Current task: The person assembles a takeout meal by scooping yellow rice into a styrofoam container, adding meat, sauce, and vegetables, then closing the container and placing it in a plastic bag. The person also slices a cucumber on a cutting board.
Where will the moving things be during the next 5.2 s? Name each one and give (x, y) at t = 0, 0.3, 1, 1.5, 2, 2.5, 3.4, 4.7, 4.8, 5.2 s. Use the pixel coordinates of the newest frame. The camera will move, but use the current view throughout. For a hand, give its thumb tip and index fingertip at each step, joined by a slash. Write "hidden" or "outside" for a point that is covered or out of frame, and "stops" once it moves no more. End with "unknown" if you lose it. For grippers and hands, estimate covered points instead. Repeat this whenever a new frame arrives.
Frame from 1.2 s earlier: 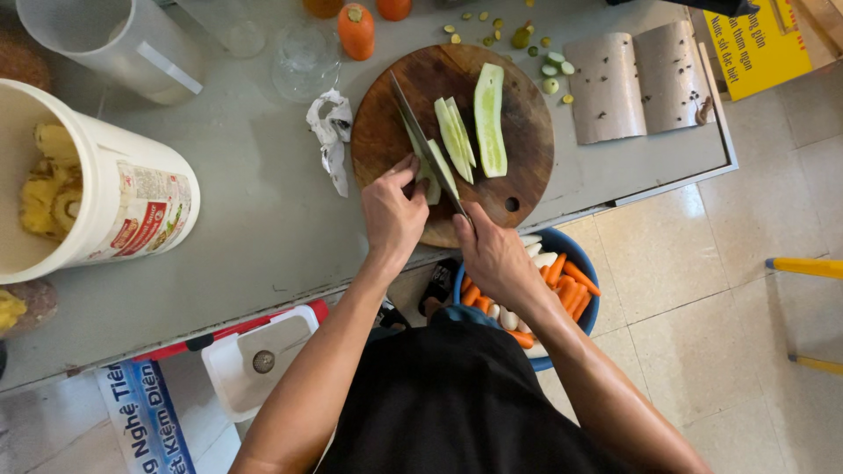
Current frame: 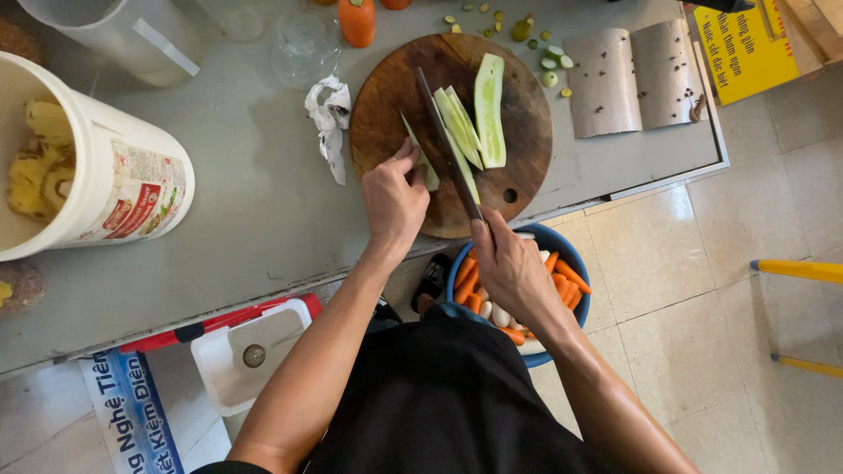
kitchen knife: (449, 147) (423, 137) (419, 102) (336, 153) (380, 91) (387, 96) (390, 48) (432, 142) (471, 128) (484, 87)
narrow cucumber piece: (423, 161) (415, 148) (410, 106) (331, 134) (376, 72) (359, 89) (382, 43) hidden hidden hidden
long cucumber half: (490, 111) (490, 111) (490, 111) (490, 111) (490, 111) (490, 111) (490, 111) outside outside (478, 73)
left hand: (421, 164)/(419, 140) (418, 152)/(414, 133) (408, 119)/(414, 94) (345, 113)/(342, 96) (357, 97)/(351, 86) (351, 92)/(344, 83) (375, 47)/(372, 38) (482, 44)/(495, 26) (490, 30)/outside (463, 109)/(443, 68)
right hand: (475, 225)/(476, 215) (457, 217)/(458, 214) (447, 206)/(451, 192) (387, 210)/(393, 200) (388, 179)/(392, 161) (406, 178)/(403, 170) (404, 142)/(413, 129) (479, 199)/(473, 213) (507, 190)/(501, 206) (506, 163)/(503, 147)

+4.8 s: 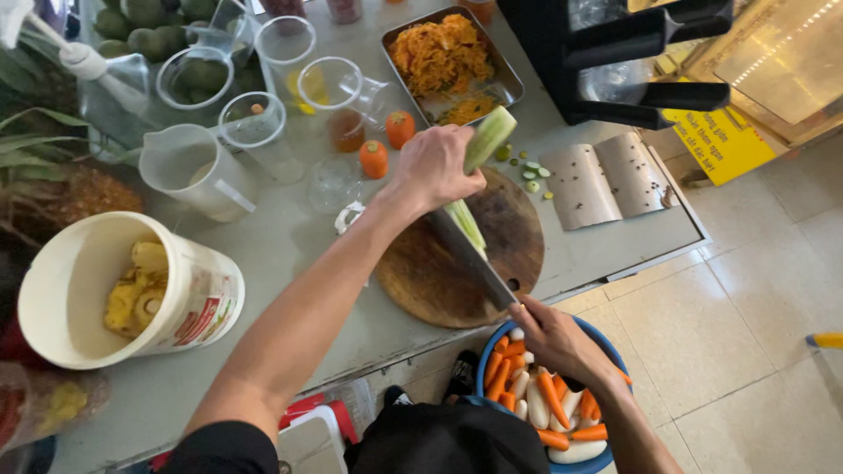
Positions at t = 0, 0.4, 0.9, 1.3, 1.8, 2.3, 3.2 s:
kitchen knife: (472, 257) (474, 227) (454, 224) (461, 217) (455, 228) (458, 234) (452, 237)
long cucumber half: (477, 147) (456, 241) (441, 236) stops
left hand: (472, 182)/(462, 162) (462, 243)/(441, 214) (444, 241)/(436, 228) (444, 236)/(440, 221) (447, 241)/(441, 229) (450, 235)/(443, 218) (443, 244)/(438, 234)
right hand: (510, 307)/(511, 317) (502, 286)/(501, 269) (490, 284)/(488, 273) (489, 270)/(487, 259) (491, 281)/(489, 271) (500, 291)/(497, 281) (491, 289)/(492, 283)

